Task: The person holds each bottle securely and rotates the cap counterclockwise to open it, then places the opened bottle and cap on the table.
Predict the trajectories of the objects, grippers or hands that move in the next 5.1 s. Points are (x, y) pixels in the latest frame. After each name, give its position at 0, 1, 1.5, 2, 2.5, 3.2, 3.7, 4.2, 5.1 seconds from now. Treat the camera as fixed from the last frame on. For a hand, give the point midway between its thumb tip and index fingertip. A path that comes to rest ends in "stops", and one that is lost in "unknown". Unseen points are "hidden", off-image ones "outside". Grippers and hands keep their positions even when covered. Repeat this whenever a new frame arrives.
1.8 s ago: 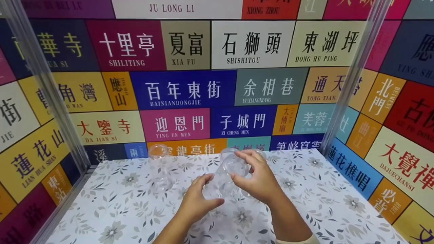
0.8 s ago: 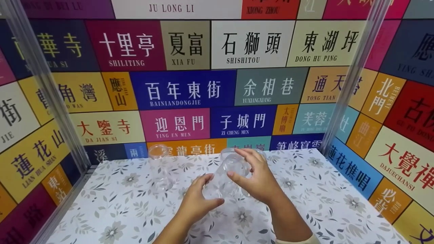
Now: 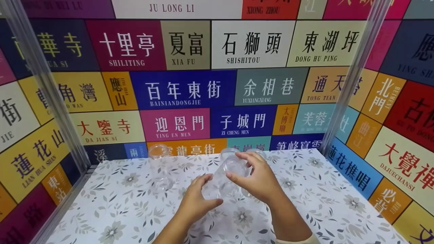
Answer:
clear plastic bottle: (220, 181) (216, 180) (208, 175) (195, 170) (188, 168) stops
clear plastic screw cap: (235, 166) (233, 163) (251, 160) (275, 158) (299, 162) (311, 169) (295, 178) (289, 182) (290, 186)
left hand: (222, 183) (218, 182) (211, 178) (200, 174) (194, 171) (190, 171) (189, 171) (188, 172) (187, 174)
right hand: (235, 160) (237, 159) (252, 156) (277, 154) (296, 155) (306, 165) (299, 173) (295, 176) (293, 168)

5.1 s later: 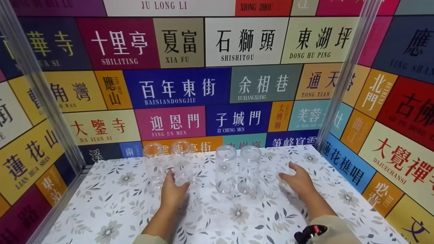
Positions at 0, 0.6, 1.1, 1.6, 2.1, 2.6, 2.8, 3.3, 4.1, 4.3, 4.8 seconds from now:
clear plastic bottle: (226, 170) (226, 170) (226, 170) (226, 170) (226, 170) (226, 170) (226, 170) (220, 168) (218, 169) (219, 169) (218, 175)
left hand: (183, 172) (195, 173) (210, 176) (219, 177) (225, 175) (227, 174) (227, 176) (222, 173) (218, 174) stops
right hand: (289, 165) (280, 154) (273, 149) (263, 147) (256, 146) (250, 145) (248, 146) (246, 147) (246, 148) (245, 149) (243, 152)

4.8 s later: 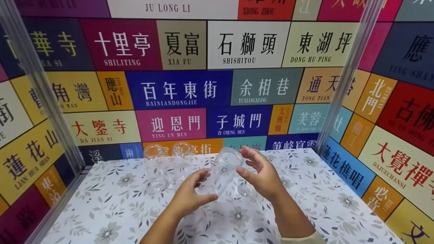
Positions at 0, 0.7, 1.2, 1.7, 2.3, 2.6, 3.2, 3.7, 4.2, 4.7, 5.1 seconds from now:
clear plastic screw cap: (231, 159) (239, 163) stops

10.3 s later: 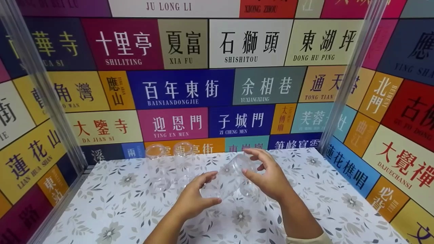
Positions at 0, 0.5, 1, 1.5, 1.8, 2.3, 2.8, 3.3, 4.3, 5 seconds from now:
clear plastic bottle: (224, 180) (224, 180) (224, 180) (224, 180) (224, 180) (224, 180) (224, 180) (221, 177) (216, 164) (215, 168)
clear plastic screw cap: (243, 164) (244, 165) (244, 166) (244, 165) (244, 165) (244, 165) (244, 165) (247, 160) (273, 156) (303, 165)
right hand: (248, 157) (245, 160) (247, 163) (246, 161) (245, 157) (244, 160) (246, 160) (248, 156) (274, 152) (300, 158)

